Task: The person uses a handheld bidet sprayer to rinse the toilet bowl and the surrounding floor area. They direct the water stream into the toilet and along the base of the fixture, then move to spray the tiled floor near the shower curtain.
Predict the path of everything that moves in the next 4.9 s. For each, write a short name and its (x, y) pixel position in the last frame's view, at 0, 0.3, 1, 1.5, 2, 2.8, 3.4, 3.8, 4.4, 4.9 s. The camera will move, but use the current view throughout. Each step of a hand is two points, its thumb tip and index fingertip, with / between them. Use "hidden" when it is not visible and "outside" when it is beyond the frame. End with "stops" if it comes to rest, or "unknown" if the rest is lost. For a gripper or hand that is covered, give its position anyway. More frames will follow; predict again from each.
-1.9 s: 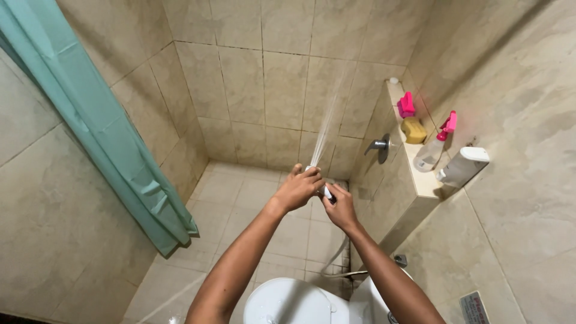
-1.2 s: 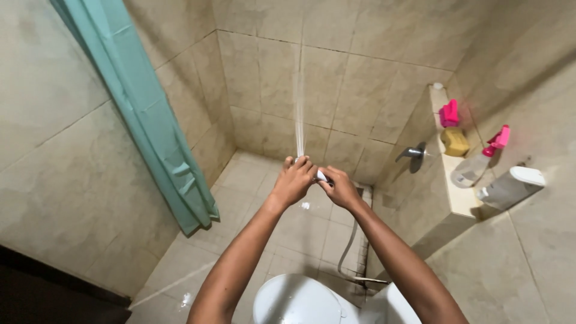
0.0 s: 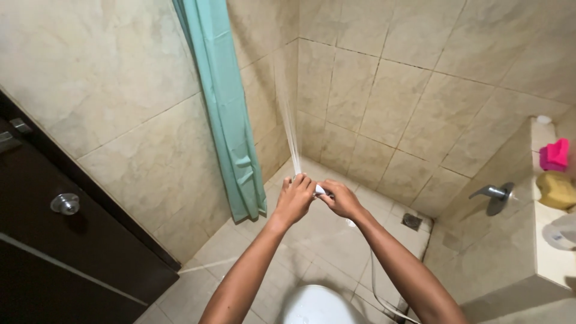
white handheld bidet sprayer: (318, 188) (311, 187) (322, 185) (330, 190) (334, 200) (339, 221) (343, 230) (344, 232) (360, 243) (392, 251)
left hand: (313, 197)/(313, 187) (306, 195)/(306, 186) (317, 191)/(317, 184) (325, 196)/(324, 189) (328, 205)/(329, 199) (331, 226)/(333, 220) (338, 239)/(339, 228) (336, 239)/(341, 230) (351, 245)/(353, 241) (381, 250)/(385, 246)
right hand: (319, 195)/(316, 188) (314, 193)/(310, 185) (326, 192)/(320, 182) (330, 197)/(327, 189) (332, 208)/(331, 201) (336, 229)/(337, 225) (339, 239)/(339, 232) (338, 241)/(338, 233) (354, 250)/(354, 243) (387, 257)/(386, 252)

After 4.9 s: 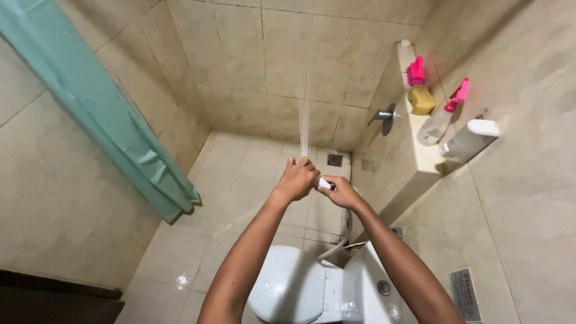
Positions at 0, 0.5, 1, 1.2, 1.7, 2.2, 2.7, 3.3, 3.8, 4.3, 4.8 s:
white handheld bidet sprayer: (321, 182) (337, 177) (338, 180) (333, 181) (296, 174) (253, 186) (248, 190) (262, 191) (267, 190) (253, 197) (242, 206)
left hand: (311, 185)/(314, 180) (324, 176)/(332, 170) (327, 180)/(332, 176) (325, 181)/(327, 177) (289, 178)/(288, 174) (251, 193)/(250, 188) (248, 198)/(244, 192) (256, 198)/(256, 194) (263, 196)/(260, 194) (252, 204)/(250, 201) (242, 212)/(239, 209)
right hand: (318, 189)/(317, 185) (333, 182)/(330, 174) (333, 186)/(333, 185) (329, 186)/(328, 185) (293, 180)/(293, 171) (254, 194)/(248, 187) (248, 198)/(241, 188) (261, 198)/(256, 192) (267, 198)/(263, 189) (257, 203)/(249, 195) (246, 211)/(238, 204)

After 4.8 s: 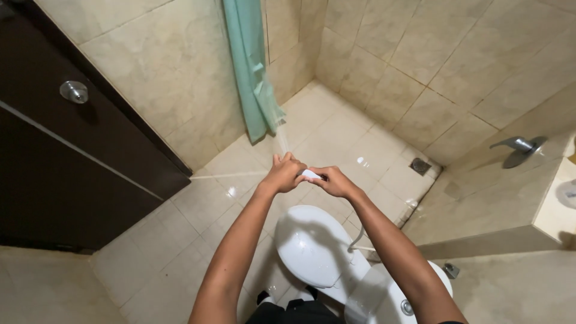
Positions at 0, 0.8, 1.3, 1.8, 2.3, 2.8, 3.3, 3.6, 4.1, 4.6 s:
white handheld bidet sprayer: (308, 174) (305, 185) (307, 189) (290, 185) (268, 171) (266, 161) (288, 172) (299, 173) (300, 177) (303, 177)
left hand: (305, 179)/(303, 175) (306, 194)/(303, 185) (302, 199)/(304, 188) (285, 191)/(287, 186) (268, 177)/(265, 174) (264, 166)/(261, 160) (286, 177)/(285, 175) (295, 177)/(296, 175) (297, 183)/(297, 181) (301, 182)/(301, 178)
right hand: (309, 180)/(305, 170) (304, 192)/(303, 183) (306, 195)/(305, 186) (288, 192)/(287, 184) (269, 177)/(267, 169) (267, 167)/(263, 156) (287, 178)/(285, 168) (298, 179)/(297, 169) (299, 185)/(297, 177) (303, 183)/(300, 175)

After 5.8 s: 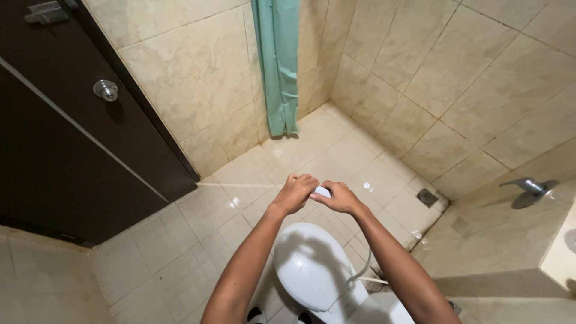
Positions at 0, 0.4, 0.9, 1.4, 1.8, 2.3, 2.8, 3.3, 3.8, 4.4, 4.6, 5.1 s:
white handheld bidet sprayer: (320, 191) (320, 188) (320, 183) (320, 180) (322, 180) (323, 180) (340, 174) (369, 181) (410, 205) (444, 241) (436, 235) (396, 206)
left hand: (307, 193)/(318, 187) (307, 191)/(318, 182) (305, 188)/(316, 181) (306, 183)/(316, 178) (309, 181)/(317, 179) (309, 180)/(319, 176) (330, 176)/(340, 166) (357, 180)/(374, 173) (396, 201)/(417, 200) (430, 235)/(457, 235) (422, 227)/(446, 226) (383, 203)/(400, 196)
right hand: (312, 197)/(322, 194) (312, 193)/(316, 190) (313, 188)/(316, 188) (312, 183)/(317, 186) (313, 183)/(318, 186) (315, 183)/(320, 184) (335, 183)/(339, 172) (361, 187)/(371, 178) (399, 211)/(413, 202) (431, 242)/(447, 236) (423, 235)/(436, 229) (387, 212)/(395, 201)

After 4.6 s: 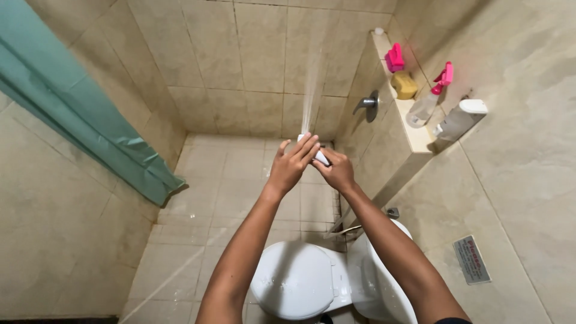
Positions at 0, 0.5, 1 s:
white handheld bidet sprayer: (318, 154) (279, 156) (263, 166)
left hand: (305, 156)/(317, 143) (268, 161)/(274, 146) (253, 174)/(255, 159)
right hand: (311, 161)/(316, 149) (277, 166)/(276, 152) (258, 175)/(259, 167)

